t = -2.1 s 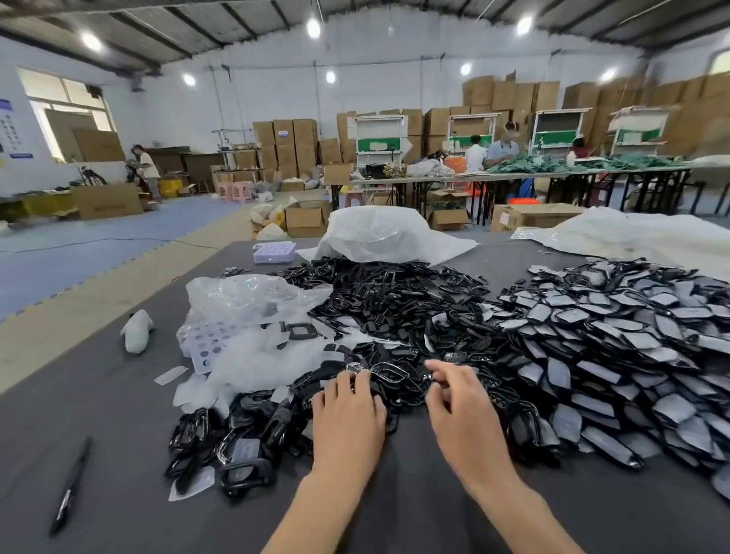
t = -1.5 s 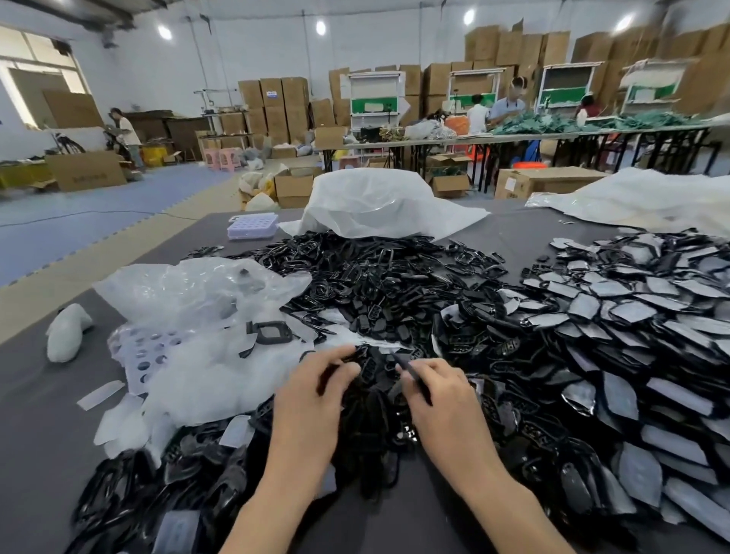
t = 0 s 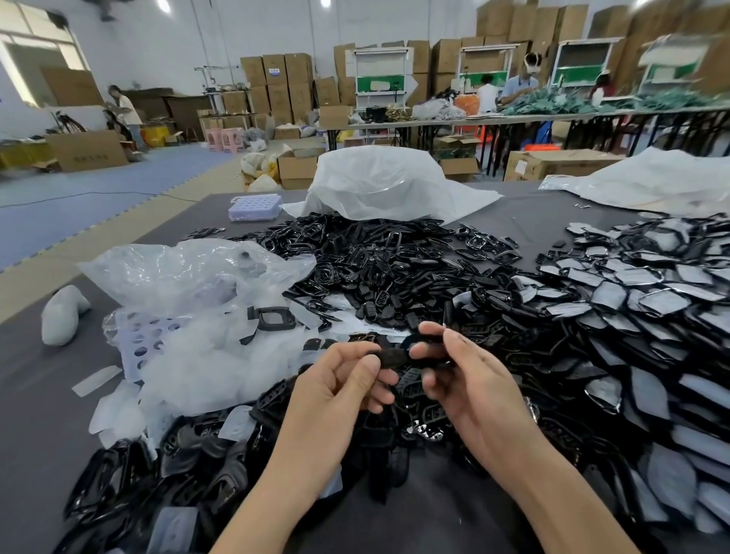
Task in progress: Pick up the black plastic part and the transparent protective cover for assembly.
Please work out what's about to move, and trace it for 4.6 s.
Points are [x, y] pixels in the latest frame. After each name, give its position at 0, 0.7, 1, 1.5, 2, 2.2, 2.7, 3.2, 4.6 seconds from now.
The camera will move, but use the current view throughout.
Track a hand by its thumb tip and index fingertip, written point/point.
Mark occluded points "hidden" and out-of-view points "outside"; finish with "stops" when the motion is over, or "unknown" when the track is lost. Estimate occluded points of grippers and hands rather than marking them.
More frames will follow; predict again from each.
black plastic key fob frame: [427, 348] [395, 378] [397, 376] [436, 346] [433, 336] [412, 347] [433, 332] [428, 335] [422, 348]
black plastic button insert: [390, 358] [392, 375] [388, 376] [427, 342] [428, 332] [408, 343] [429, 329] [423, 331] hidden
transparent protective cover: hidden hidden hidden hidden [367, 319] [390, 330] [351, 322] [389, 350] [412, 348]
clump of transparent covers: hidden hidden hidden hidden [386, 378] [404, 395] [422, 408] stops
left hand: [374, 360]/[386, 352] [388, 373]/[398, 358] [377, 373]/[379, 352] [311, 328]/[314, 331] [362, 311]/[364, 317] [383, 328]/[385, 336] [355, 327]/[356, 303] [402, 346]/[400, 323] [399, 348]/[402, 337]
right hand: [441, 332]/[413, 330] [410, 354]/[371, 352] [391, 373]/[379, 360] [437, 343]/[431, 331] [440, 337]/[429, 322] [418, 346]/[397, 332] [442, 330]/[428, 312] [436, 333]/[418, 318] [424, 340]/[419, 329]

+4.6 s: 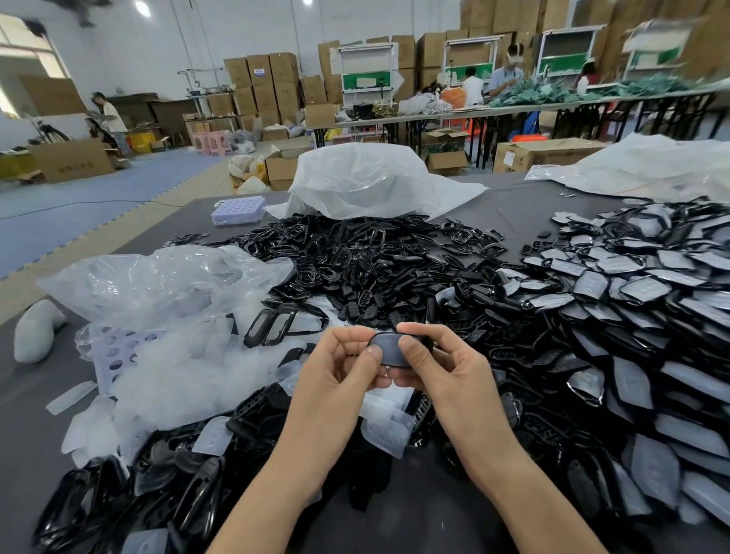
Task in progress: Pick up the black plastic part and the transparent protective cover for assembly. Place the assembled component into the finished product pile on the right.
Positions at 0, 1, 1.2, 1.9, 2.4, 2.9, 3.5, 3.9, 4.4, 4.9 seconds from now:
black plastic key fob frame: [400, 348] [409, 356] [412, 362] [438, 360] [402, 363] [431, 365] hidden hidden hidden hidden
transparent protective cover: [390, 350] [402, 357] [407, 366] [438, 362] [402, 366] [426, 364] hidden hidden hidden hidden
black plastic key fob frame: hidden hidden hidden hidden hidden hidden hidden hidden [341, 295] [329, 308]
black plastic button insert: hidden hidden hidden hidden hidden hidden hidden [375, 361] [283, 312] [279, 314]
left hand: [377, 350]/[379, 338] [391, 356]/[401, 348] [389, 361]/[407, 342] [426, 412]/[464, 389] [391, 356]/[400, 361] [398, 361]/[415, 351] [406, 436]/[403, 404] [384, 378]/[370, 364] [283, 320]/[296, 321] [275, 323]/[278, 297]
right hand: [402, 340]/[396, 329] [395, 346]/[397, 342] [398, 355]/[397, 349] [426, 339]/[454, 356] [398, 350]/[388, 349] [425, 372]/[418, 345] [507, 313]/[512, 277] [397, 381]/[390, 365] [330, 291]/[322, 279] [326, 312]/[324, 307]

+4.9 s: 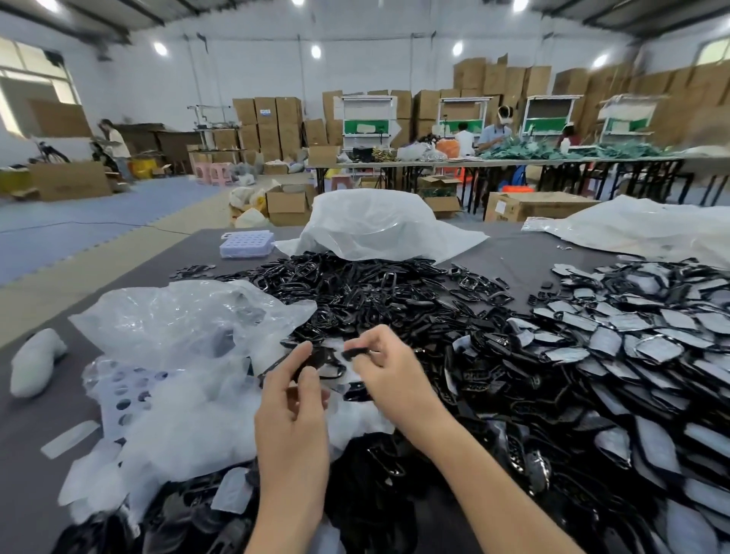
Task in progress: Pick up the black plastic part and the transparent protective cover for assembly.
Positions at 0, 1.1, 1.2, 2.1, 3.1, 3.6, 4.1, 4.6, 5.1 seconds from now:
black plastic key fob frame: [357, 353] [449, 398] [447, 404] [418, 404] [455, 389] [420, 409] [434, 407] [448, 395] [449, 386]
black plastic button insert: [313, 359] [425, 397] [427, 398] [415, 403] [445, 386] [411, 406] [425, 404] [442, 391] [442, 380]
left hand: [308, 367]/[313, 342] [412, 401]/[416, 389] [414, 401]/[418, 391] [407, 402]/[406, 374] [344, 405]/[342, 398] [361, 380]/[372, 378] [341, 375]/[351, 373] [374, 384]/[374, 375] [394, 393]/[403, 387]
right hand: [354, 357]/[353, 352] [437, 393]/[433, 381] [437, 397]/[434, 373] [432, 395]/[408, 407] [456, 383]/[454, 380] [424, 404]/[411, 400] [434, 400]/[416, 398] [448, 393]/[432, 384] [452, 383]/[439, 375]

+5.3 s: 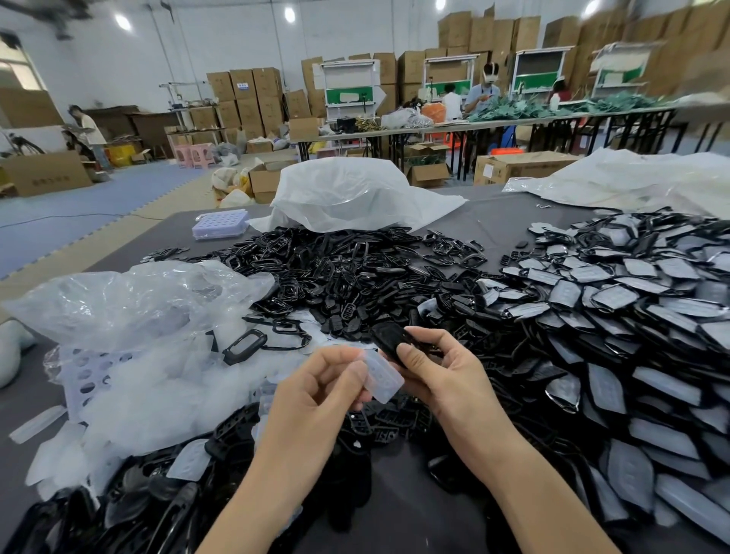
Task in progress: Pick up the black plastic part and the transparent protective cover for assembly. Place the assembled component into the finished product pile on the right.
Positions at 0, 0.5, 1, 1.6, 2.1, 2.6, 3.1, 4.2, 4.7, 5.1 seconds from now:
black plastic key fob frame: [399, 343] [363, 355] [368, 360] [376, 362] [387, 384] [405, 371] [379, 380] hidden hidden hidden
transparent protective cover: [381, 376] [356, 367] [363, 361] [371, 364] [385, 389] [405, 373] [379, 384] hidden hidden hidden
left hand: [364, 367]/[372, 364] [342, 359]/[343, 362] [355, 362]/[354, 348] [355, 367]/[363, 362] [361, 380]/[389, 358] [407, 422]/[434, 399] [360, 367]/[373, 370] [388, 420]/[383, 411] [247, 335]/[264, 331] [250, 336]/[249, 317]
right hand: [397, 347]/[397, 331] [361, 360]/[364, 352] [370, 358]/[364, 345] [376, 353]/[369, 350] [372, 375]/[379, 373] [393, 355]/[416, 366] [364, 363]/[367, 370] [444, 328]/[431, 304] [298, 327]/[296, 295] [312, 346]/[289, 328]

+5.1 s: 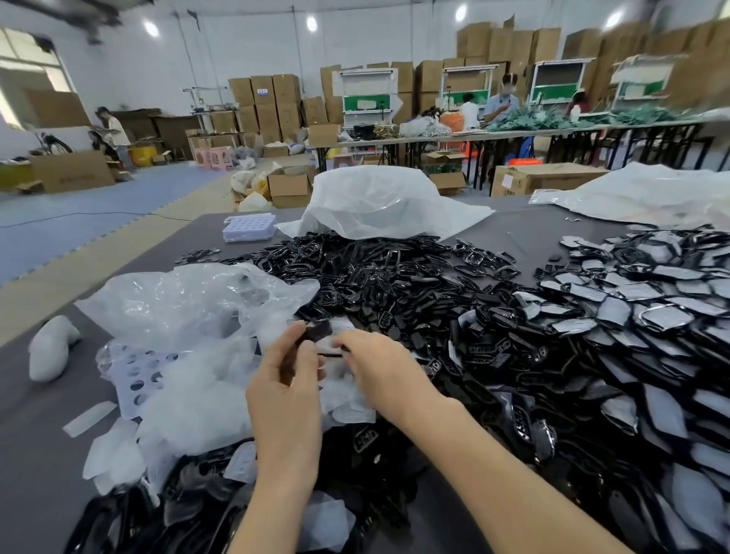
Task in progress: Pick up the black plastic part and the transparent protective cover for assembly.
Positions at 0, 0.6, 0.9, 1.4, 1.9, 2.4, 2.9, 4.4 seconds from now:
black plastic key fob frame: [331, 350] [451, 369] [470, 370] [468, 374] [448, 385] [436, 392] [447, 389] [475, 353]
black plastic button insert: [316, 331] [402, 358] [405, 367] [415, 369] [434, 382] [431, 392] [440, 388] [467, 349]
left hand: [305, 342]/[305, 324] [391, 363]/[396, 347] [402, 374]/[402, 355] [410, 375]/[424, 361] [431, 394]/[431, 391] [428, 393]/[439, 376] [420, 389]/[436, 378] [375, 353]/[374, 338]
right hand: [356, 354]/[333, 335] [462, 376]/[451, 344] [448, 379]/[442, 349] [445, 372]/[439, 370] [456, 372]/[449, 371] [449, 374]/[440, 377] [438, 391]/[445, 380] [479, 354]/[485, 345]

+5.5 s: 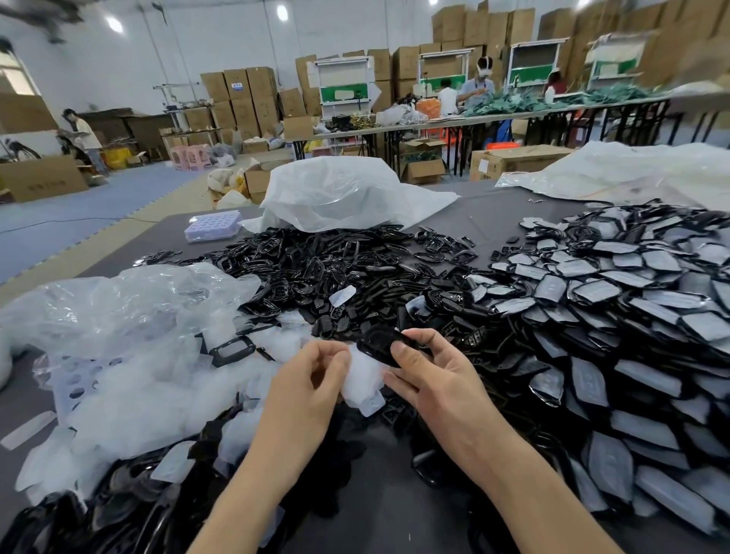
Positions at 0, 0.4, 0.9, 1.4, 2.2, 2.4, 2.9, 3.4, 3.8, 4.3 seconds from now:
black plastic key fob frame: [390, 346] [374, 358] [395, 352] [414, 333] [401, 344] [381, 353] [370, 357] [379, 361] [378, 359] [390, 372]
black plastic button insert: [382, 344] [366, 357] [387, 349] [406, 329] [395, 340] [374, 350] hidden hidden hidden hidden
transparent protective cover: hidden hidden [387, 432] [396, 436] [386, 379] [380, 376] [366, 364] [373, 364] [374, 360] [385, 373]
left hand: [344, 354]/[352, 358] [347, 360]/[355, 364] [361, 379]/[363, 387] [391, 432]/[385, 425] [368, 372]/[383, 364] [364, 368]/[368, 363] [352, 360]/[350, 363] [361, 367]/[368, 354] [355, 362]/[366, 355] [366, 375]/[384, 359]
right hand: [396, 347]/[394, 337] [382, 357]/[381, 347] [397, 351]/[402, 343] [415, 334]/[422, 328] [404, 346]/[411, 337] [384, 356]/[392, 351] [381, 350]/[379, 349] [384, 353]/[387, 347] [385, 354]/[381, 345] [375, 362]/[378, 361]

